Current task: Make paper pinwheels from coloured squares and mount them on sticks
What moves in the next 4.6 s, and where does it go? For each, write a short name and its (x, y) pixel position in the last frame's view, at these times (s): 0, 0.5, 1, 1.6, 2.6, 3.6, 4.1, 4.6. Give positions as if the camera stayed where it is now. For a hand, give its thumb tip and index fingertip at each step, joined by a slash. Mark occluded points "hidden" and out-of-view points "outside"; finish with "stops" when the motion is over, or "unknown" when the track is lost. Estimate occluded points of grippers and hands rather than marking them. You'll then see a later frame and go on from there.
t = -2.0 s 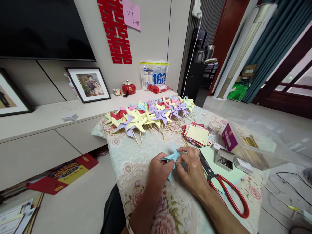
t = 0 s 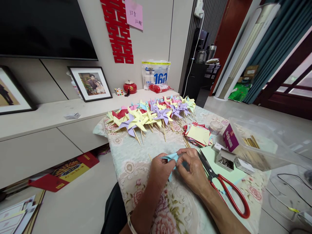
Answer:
light blue paper pinwheel: (172, 159) (173, 169) (173, 172) (174, 171) (178, 162) (169, 155) (167, 154) (172, 155)
left hand: (175, 161)/(171, 164) (171, 169)/(169, 171) unknown
right hand: (179, 162)/(179, 167) (182, 160)/(181, 141) (176, 172)/(174, 146) (176, 173)/(173, 148) (180, 163)/(181, 142) (183, 158)/(183, 146) (178, 164)/(174, 165) (180, 161)/(178, 166)

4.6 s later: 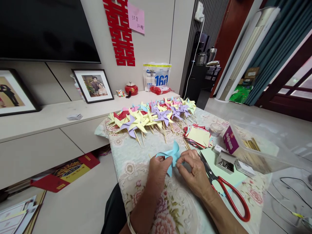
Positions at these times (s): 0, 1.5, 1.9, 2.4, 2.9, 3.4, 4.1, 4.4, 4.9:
light blue paper pinwheel: (172, 156) (174, 156) (156, 151) (164, 153) (169, 155) (170, 155) (170, 155) (171, 157) (173, 158)
left hand: (174, 158)/(172, 161) (175, 159)/(173, 161) (156, 149)/(152, 151) (164, 152)/(161, 151) (169, 154)/(168, 154) (170, 154)/(170, 156) (171, 154)/(171, 153) (172, 154)/(173, 155) (174, 155)/(175, 156)
right hand: (179, 163)/(178, 167) (180, 161)/(179, 164) (177, 163)/(176, 166) (215, 159)/(211, 162) (229, 163)/(225, 168) (230, 163)/(227, 168) (185, 156)/(183, 159) (179, 158)/(179, 162) (183, 158)/(179, 159)

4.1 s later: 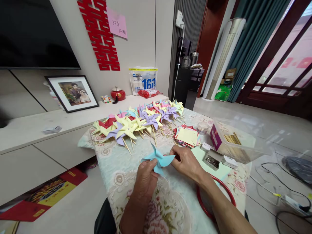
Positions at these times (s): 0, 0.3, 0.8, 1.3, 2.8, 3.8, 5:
light blue paper pinwheel: (159, 159) (161, 161) (163, 161) (163, 162) (169, 166) (163, 164) (161, 157)
small metal thumbtack: hidden hidden hidden hidden hidden (172, 154) (163, 162)
left hand: (160, 158)/(159, 157) (161, 158)/(162, 159) (163, 159)/(164, 160) (163, 160)/(167, 161) (167, 163)/(171, 161) (162, 160)/(166, 161) (163, 161)/(163, 160)
right hand: (174, 159)/(173, 161) (169, 161)/(169, 164) (173, 160)/(169, 161) (171, 160)/(171, 162) (171, 158)/(171, 163) (172, 154)/(173, 157) (164, 161)/(163, 165)

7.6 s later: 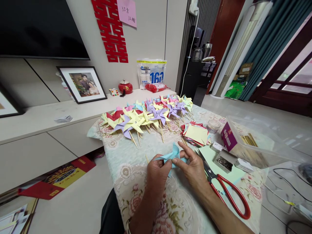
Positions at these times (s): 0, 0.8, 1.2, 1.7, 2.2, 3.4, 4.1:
light blue paper pinwheel: (173, 157) (173, 156) (172, 156) (180, 154) (183, 159) (184, 165) (185, 166)
thin wooden stick: (147, 159) (147, 159) (147, 159) hidden hidden (185, 154) (184, 156)
left hand: (173, 159)/(170, 161) (176, 159)/(173, 158) (172, 158)/(171, 155) (160, 160)/(159, 159) (151, 162)/(154, 157) (185, 154)/(183, 156) (185, 157)/(184, 158)
right hand: (174, 157)/(177, 142) (177, 155)/(178, 142) (175, 157)/(174, 152) (180, 157)/(179, 154) (184, 163)/(181, 157) (188, 159)/(187, 159) (187, 158)/(187, 160)

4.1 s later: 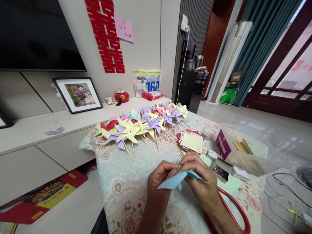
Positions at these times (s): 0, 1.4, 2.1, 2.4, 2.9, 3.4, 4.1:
light blue paper pinwheel: (178, 179) (180, 183) (181, 173) (176, 162) (154, 152) (163, 138) (138, 132)
thin wooden stick: (177, 169) (176, 172) (169, 174) (166, 175) (162, 176) (166, 158) (142, 143)
small metal thumbtack: hidden hidden hidden (175, 161) (154, 152) (163, 138) (138, 132)
left hand: (179, 169)/(178, 170) (172, 174)/(179, 174) (173, 177)/(182, 169) (177, 174)/(177, 166) (163, 165)/(160, 157) (167, 171)/(166, 164) (185, 186)/(189, 185)
right hand: (181, 170)/(180, 173) (183, 172)/(179, 172) (183, 166)/(181, 168) (187, 161)/(187, 149) (165, 178)/(169, 185) (167, 165)/(171, 171) (149, 151)/(149, 153)

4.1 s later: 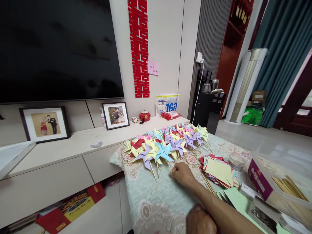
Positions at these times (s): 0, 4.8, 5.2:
left hand: (218, 225)/(224, 226) (213, 225)/(221, 226) (207, 219)/(218, 231)
right hand: (173, 174)/(174, 176) (172, 174)/(172, 174) (208, 194)/(204, 194)

